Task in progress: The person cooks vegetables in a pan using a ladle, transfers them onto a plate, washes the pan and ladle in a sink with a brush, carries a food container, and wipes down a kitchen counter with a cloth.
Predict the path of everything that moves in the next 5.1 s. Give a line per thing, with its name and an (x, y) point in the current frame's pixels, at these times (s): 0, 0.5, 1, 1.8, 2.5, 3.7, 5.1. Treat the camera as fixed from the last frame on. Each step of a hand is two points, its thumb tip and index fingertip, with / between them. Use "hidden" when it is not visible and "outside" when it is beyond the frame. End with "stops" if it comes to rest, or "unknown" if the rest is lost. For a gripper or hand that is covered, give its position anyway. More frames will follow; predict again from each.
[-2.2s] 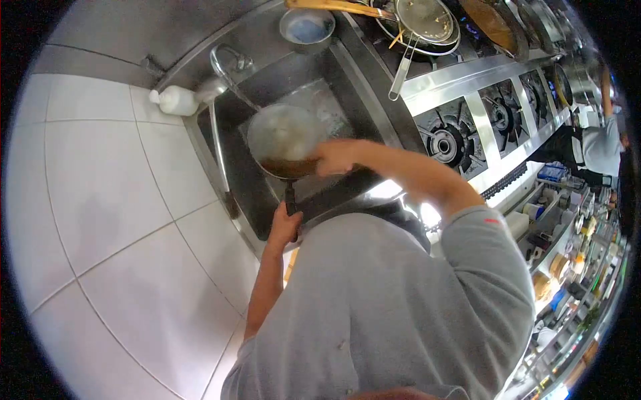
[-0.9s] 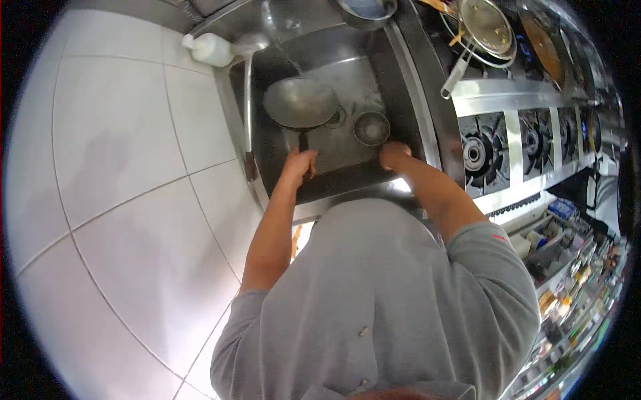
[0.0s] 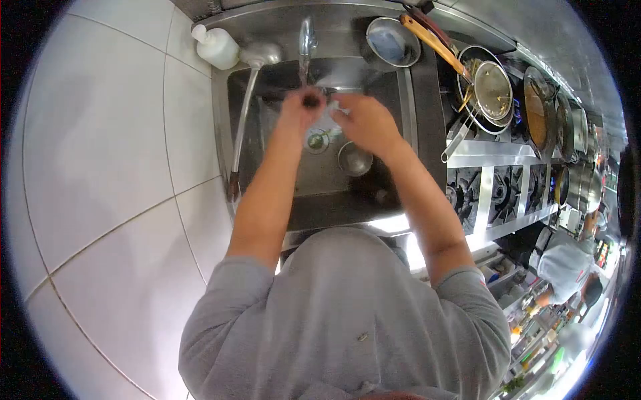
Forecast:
steel pan with black handle: (312, 95) (323, 114) (296, 148) (318, 171) (475, 284) (581, 158) (581, 158)
long steel ladle: (243, 115) (243, 115) (243, 115) (355, 234) (462, 347) (479, 323) hidden
left hand: (302, 88)/(306, 90) (299, 177)/(293, 185) (272, 204)/(268, 199) (299, 212)/(292, 219) (416, 324)/(415, 319) (492, 314)/(488, 312) (486, 346)/(480, 342)
right hand: (334, 112)/(337, 97) (295, 54)/(291, 44) (249, 163)/(249, 149) (372, 279)/(377, 269) (442, 348)/(436, 350) (452, 331)/(447, 329) (470, 351)/(468, 340)

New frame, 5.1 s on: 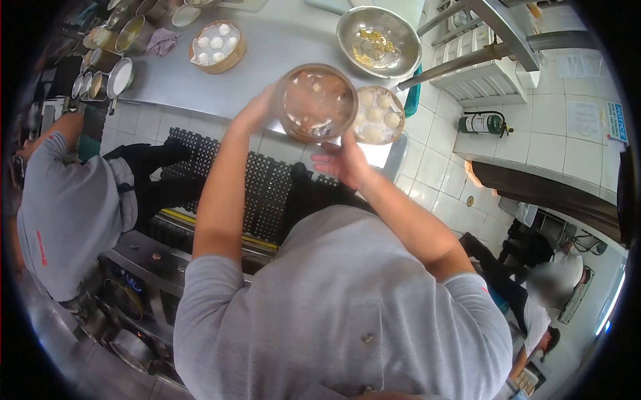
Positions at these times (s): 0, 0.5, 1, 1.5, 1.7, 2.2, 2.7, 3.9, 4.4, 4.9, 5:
stacked bamboo steamers with orange food: (316, 103) (327, 166) (436, 196) (502, 151) (512, 123) (526, 61) (523, 21) hidden hidden hidden hidden
bamboo steamer of white dumplings: (377, 115) (377, 115) (377, 115) (377, 115) (377, 115) (377, 115) (377, 115) (377, 115) (377, 115) (421, 133) (448, 129)
left hand: (280, 77)/(289, 83) (288, 158)/(298, 156) (397, 202)/(394, 190) (479, 141)/(473, 139) (494, 111)/(486, 111) (510, 45)/(504, 49) (510, 7)/(508, 12) (489, 44)/(485, 43) (501, 126)/(499, 125) (509, 191)/(507, 190) (496, 212)/(494, 212)
right hand: (348, 123)/(329, 130) (367, 155)/(340, 160) (459, 179)/(436, 179) (513, 153)/(494, 150) (519, 128)/(501, 127) (531, 75)/(517, 72) (528, 34)/(518, 32) (523, 103)/(514, 105) (435, 139)/(416, 130) (434, 117)/(430, 123) (457, 112)/(452, 117)

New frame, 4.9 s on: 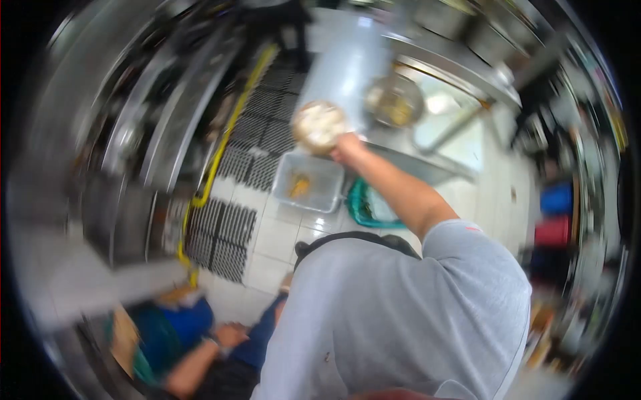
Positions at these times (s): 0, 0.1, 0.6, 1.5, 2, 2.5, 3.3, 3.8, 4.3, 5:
bamboo steamer of white dumplings: (320, 127) (330, 148) (491, 286) (526, 308) hidden hidden hidden hidden hidden hidden
left hand: (274, 314)/(275, 315) (247, 306)/(247, 307) (283, 197)/(280, 204) (294, 242)/(296, 240) (224, 283)/(228, 286) (218, 259)/(219, 262) (197, 174)/(197, 178) (214, 113)/(215, 115) (228, 87)/(228, 89) (219, 84)/(219, 88)
right hand: (338, 138)/(333, 142) (351, 161)/(346, 166) (482, 300)/(476, 298) (441, 254)/(438, 255) (263, 147)/(263, 140) (245, 197)/(252, 195) (260, 114)/(265, 116) (276, 70)/(282, 70) (283, 65)/(287, 66) (290, 59)/(293, 61)

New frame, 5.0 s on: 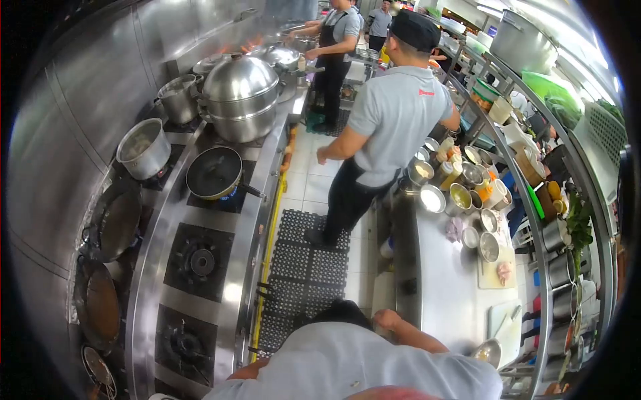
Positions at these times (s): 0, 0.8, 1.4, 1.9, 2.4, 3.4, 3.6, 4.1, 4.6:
steel pan with black handle: outside outside outside outside outside outside outside (170, 396) (183, 278)
long steel ladle: outside outside outside outside outside outside outside outside (206, 306)
left hand: (280, 357)/(278, 358) (294, 299)/(294, 303) (299, 348)/(298, 350) (275, 340)/(278, 343) (279, 386)/(284, 391) outside outside outside (226, 335)/(230, 337)
right hand: (374, 322)/(374, 319) (328, 236)/(334, 239) (301, 221)/(298, 229) (352, 285)/(354, 280) (358, 307)/(364, 307) (313, 347)/(315, 342) (283, 385)/(285, 376) (344, 362)/(350, 355) (349, 327)/(348, 322)

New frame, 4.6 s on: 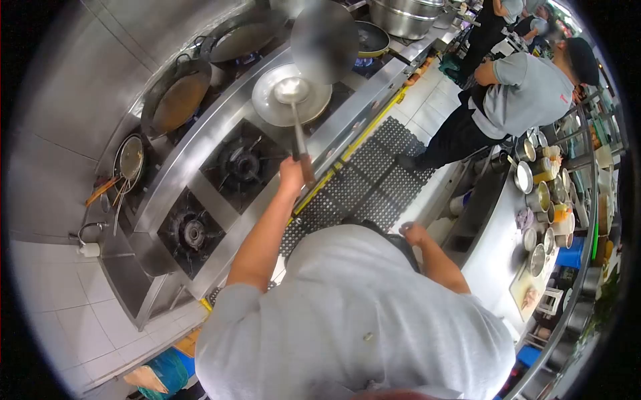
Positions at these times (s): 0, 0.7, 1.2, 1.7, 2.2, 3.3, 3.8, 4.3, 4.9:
steel pan with black handle: (291, 95) (306, 81) stops
long steel ladle: (297, 128) (319, 109) stops
left hand: (306, 155)/(308, 159) (343, 179)/(340, 192) (254, 338)/(257, 341) (206, 334)/(209, 331) (145, 305)/(149, 306) (101, 231)/(102, 233) (99, 228)/(99, 226) (139, 275)/(144, 280) (191, 301)/(192, 302)
right hand: (400, 235)/(401, 230) (408, 230)/(410, 227) (291, 242)/(295, 238) (204, 316)/(205, 308) (147, 310)/(149, 303) (179, 326)/(192, 322) (216, 349)/(229, 347) (265, 361)/(277, 358) (320, 306)/(329, 298)

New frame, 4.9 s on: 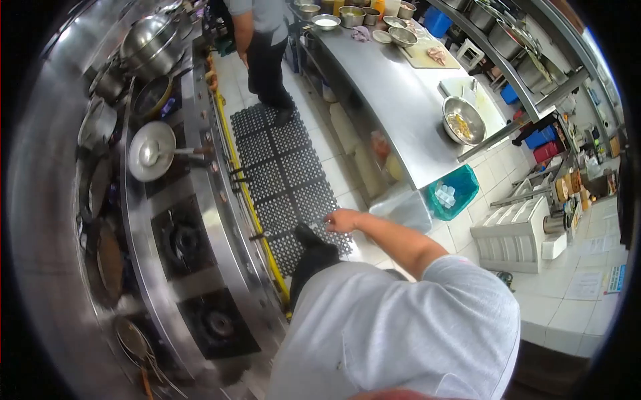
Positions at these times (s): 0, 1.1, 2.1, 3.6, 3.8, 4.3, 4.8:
pink-purple cloth: (361, 34) (359, 23) (341, 43) (365, 75) (358, 66) (413, 142) (351, 118)
left hand: (284, 365)/(286, 365) (267, 20)/(264, 23) (270, 104)/(266, 109) (280, 217)/(282, 219) (273, 215)/(277, 219) (290, 208)/(289, 208) (337, 120)/(329, 115)
right hand: (328, 230)/(327, 221) (351, 23)/(356, 26) (330, 41)/(333, 35) (351, 69)/(349, 59) (343, 64)/(341, 53) (400, 146)/(392, 137) (358, 97)/(345, 98)

